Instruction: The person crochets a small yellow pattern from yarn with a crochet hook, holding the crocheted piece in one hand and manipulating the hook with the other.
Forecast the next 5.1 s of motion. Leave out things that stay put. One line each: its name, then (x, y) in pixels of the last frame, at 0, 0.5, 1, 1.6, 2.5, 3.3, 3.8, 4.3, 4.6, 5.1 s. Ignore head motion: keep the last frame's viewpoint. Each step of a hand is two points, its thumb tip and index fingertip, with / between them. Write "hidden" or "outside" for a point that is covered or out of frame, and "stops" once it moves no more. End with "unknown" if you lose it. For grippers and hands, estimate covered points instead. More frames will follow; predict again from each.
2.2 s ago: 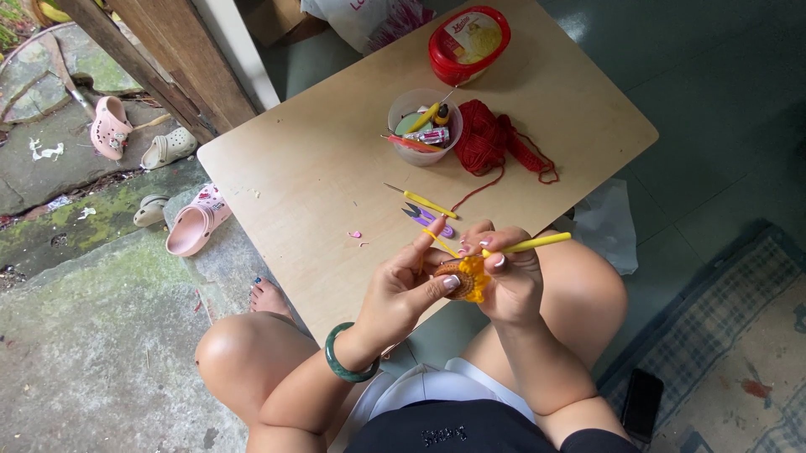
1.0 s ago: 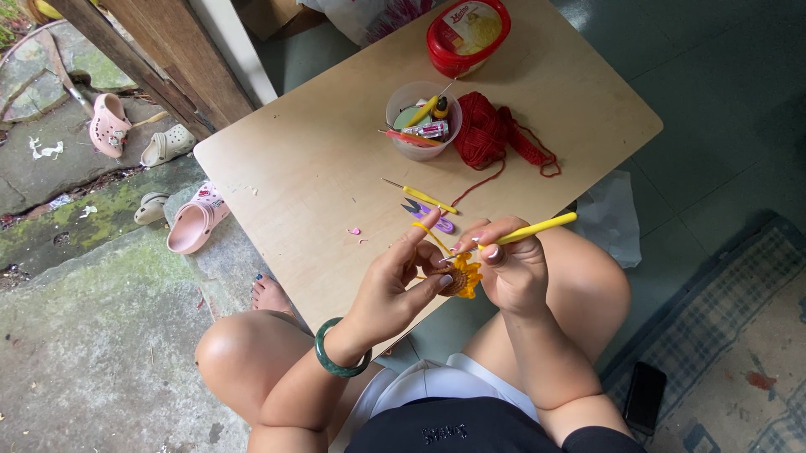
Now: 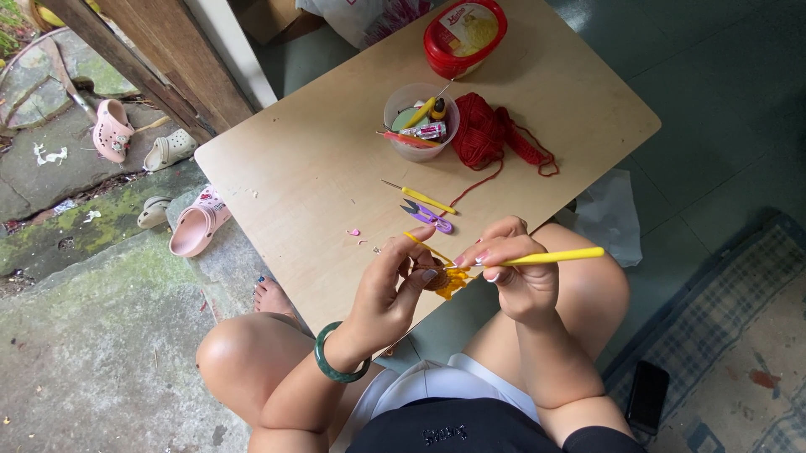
yellow-handled crochet hook: (529, 259) (530, 315) (521, 267) (519, 266) (521, 312) (486, 345) (486, 341) (501, 327) (494, 330) (511, 304)
yellow and brown crocheted flower: (446, 279) (438, 271) (437, 270) (438, 284) (431, 282) (432, 270) (446, 276) (444, 283) (430, 266) (430, 254)
left hand: (434, 272)/(436, 229) (435, 272)/(435, 244) (431, 277)/(428, 247) (434, 279)/(429, 252) (426, 286)/(420, 265) (427, 282)/(415, 248) (444, 298)/(416, 228) (445, 302)/(428, 221) (434, 280)/(407, 210) (416, 258)/(421, 230)
right hand: (490, 276)/(477, 270) (472, 309)/(473, 296) (492, 283)/(484, 273) (500, 289)/(492, 279) (473, 299)/(472, 302) (442, 303)/(449, 311) (441, 297)/(452, 306) (458, 304)/(460, 306) (457, 303)/(456, 302) (472, 298)/(471, 282)

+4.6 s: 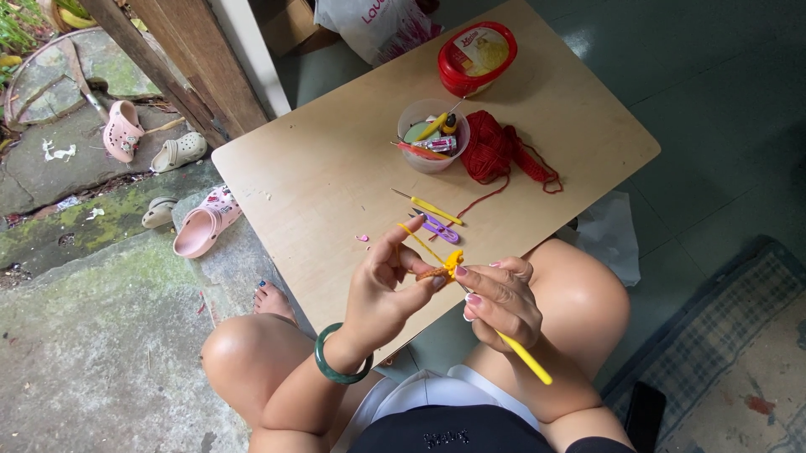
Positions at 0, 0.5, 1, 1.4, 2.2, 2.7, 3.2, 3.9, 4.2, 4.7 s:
yellow-handled crochet hook: (502, 335) (520, 309) (509, 264) (519, 274) (508, 279) (515, 274) (516, 277) (520, 283) (521, 285) (521, 291)
left hand: (445, 284)/(422, 215) (428, 262)/(436, 234) (460, 288)/(448, 227) (453, 278)/(446, 229) (458, 281)/(445, 231) (451, 269)/(446, 230) (436, 258)/(442, 235) (437, 263)/(440, 241) stops
right hand: (467, 307)/(466, 306) (483, 302)/(481, 287) (503, 269)/(495, 268) (499, 276)/(495, 273) (484, 280)/(479, 277) (501, 275)/(495, 265) (501, 282)/(493, 275) (494, 285)/(488, 279) (496, 286)/(489, 280) (489, 291)/(485, 286)

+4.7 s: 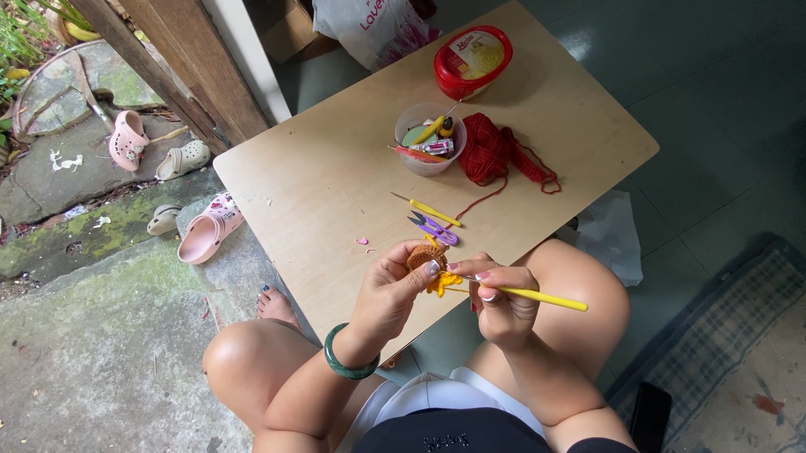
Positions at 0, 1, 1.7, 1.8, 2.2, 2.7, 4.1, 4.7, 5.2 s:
yellow-handled crochet hook: (518, 291) (498, 257) (503, 260) (505, 258) (508, 278) (514, 293) (518, 279) (521, 278) (520, 266)
yellow and brown crocheted flower: (432, 268) (444, 268) (444, 278) (444, 278) (442, 286) (450, 284) (443, 282) (438, 288) (433, 287)
left hand: (435, 265)/(437, 245) (448, 266)/(451, 245) (454, 286)/(441, 227) (454, 285)/(440, 225) (454, 291)/(442, 229) (459, 287)/(443, 233) (451, 288)/(425, 226) (444, 288)/(425, 228) (441, 284)/(429, 228)
right hand: (486, 291)/(482, 286) (497, 261)/(491, 255) (501, 266)/(493, 261) (506, 264)/(496, 259) (491, 283)/(487, 279) (496, 292)/(487, 287) (501, 284)/(502, 284) (505, 285)/(500, 280) (506, 276)/(497, 272)

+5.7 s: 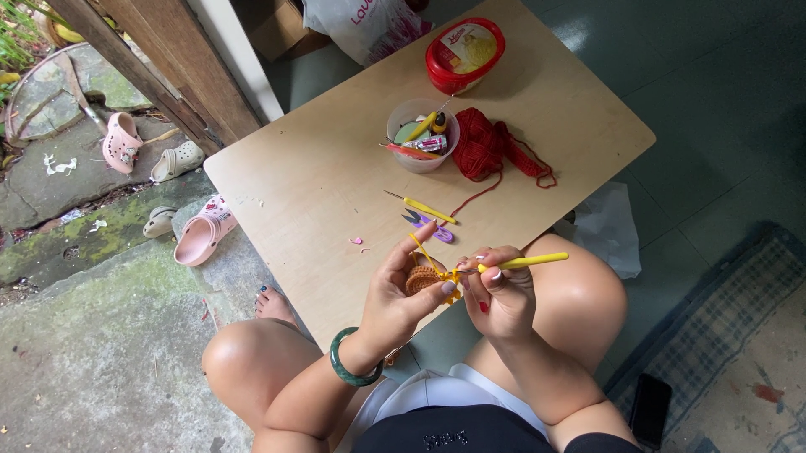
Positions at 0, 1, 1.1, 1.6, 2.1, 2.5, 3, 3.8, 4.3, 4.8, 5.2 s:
yellow-handled crochet hook: (509, 264) (517, 275) (515, 268) (511, 276) (515, 277) (514, 317) (514, 299) (523, 317) (527, 286) (516, 265) (520, 272)
yellow and brown crocheted flower: (432, 283) (422, 292) (422, 290) (430, 293) (431, 275) (439, 280) (434, 288) (454, 299) (434, 286) (426, 289) (421, 286)
left hand: (453, 290)/(429, 223) (441, 306)/(440, 237) (443, 307)/(443, 238) (456, 299)/(444, 231) (458, 285)/(437, 227) (462, 289)/(442, 235) (456, 293)/(437, 236) (453, 298)/(458, 252) (447, 287)/(436, 241) (444, 283)/(435, 243) (446, 297)/(439, 253)
right hand: (497, 272)/(489, 264) (490, 285)/(485, 286) (491, 280)/(485, 277) (487, 284)/(481, 278) (491, 279)/(487, 277) (481, 303)/(472, 300) (481, 298)/(476, 299) (485, 309)/(487, 314) (503, 292)/(499, 286) (501, 273)/(493, 268) (493, 280)/(488, 273)

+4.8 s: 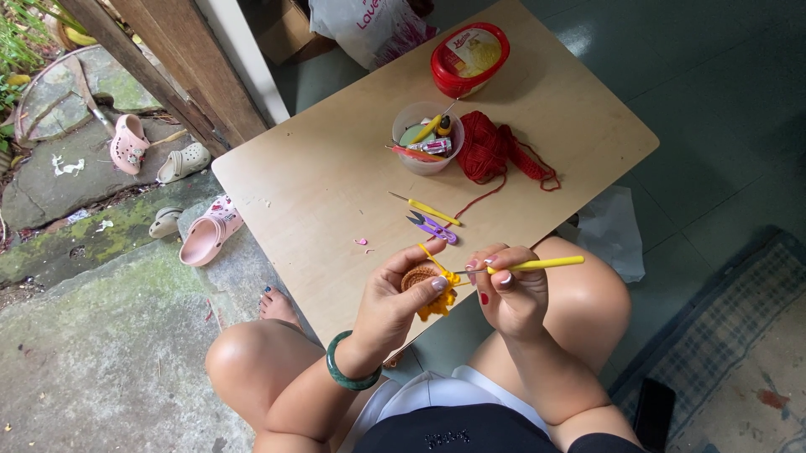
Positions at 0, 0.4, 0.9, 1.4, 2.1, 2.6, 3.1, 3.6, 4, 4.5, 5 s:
yellow-handled crochet hook: (519, 266) (523, 272) (515, 265) (528, 277) (521, 275) (515, 266) (518, 256) (511, 253) (510, 251) (513, 303) (513, 280)
yellow and brown crocheted flower: (429, 288) (424, 286) (425, 292) (429, 287) (424, 289) (425, 288) (430, 277) (454, 274) (452, 288) (466, 284) (444, 292)
left hand: (447, 283)/(439, 243) (449, 297)/(442, 253) (447, 309)/(451, 267) (451, 302)/(452, 258) (446, 309)/(451, 267) (450, 306)/(456, 264) (458, 295)/(455, 256) (455, 273)/(452, 234) (463, 281)/(454, 235) (468, 283)/(450, 236) (451, 282)/(438, 233)
right hand: (504, 273)/(496, 269) (496, 280)/(491, 273) (497, 278)/(489, 275) (495, 285)/(493, 282) (491, 286)/(488, 285) (493, 275)/(488, 275) (509, 266)/(499, 264) (489, 254)/(481, 250) (493, 257)/(483, 252) (483, 285)/(479, 287) (484, 282)/(481, 281)

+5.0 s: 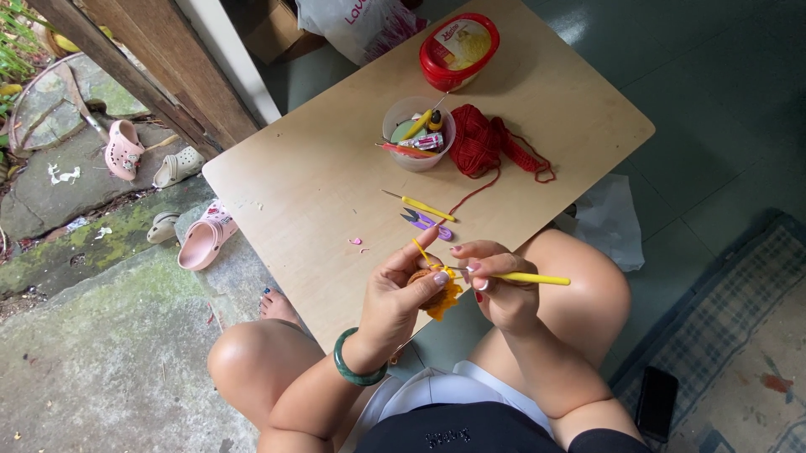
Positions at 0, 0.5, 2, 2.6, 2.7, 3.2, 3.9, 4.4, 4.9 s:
yellow-handled crochet hook: (506, 276) (510, 267) (511, 286) (513, 297) (516, 285) (513, 260) (518, 250) stops
yellow and brown crocheted flower: (437, 289) (419, 294) (434, 293) (434, 301) (426, 297) (432, 287) (460, 288) stops
left hand: (444, 279)/(429, 231) (446, 300)/(441, 247) (453, 289)/(444, 231) (451, 298)/(450, 237) (442, 295)/(442, 237) (449, 288)/(449, 246) (462, 294)/(463, 250) (460, 291)/(461, 245) (463, 293)/(461, 241)
right hand: (477, 278)/(474, 277) (489, 278)/(484, 276) (480, 285)/(478, 284) (476, 301)/(477, 292) (484, 288)/(485, 284) (506, 272)/(497, 262) (508, 257)/(501, 249) (503, 256)/(495, 251) (495, 254)/(489, 250)

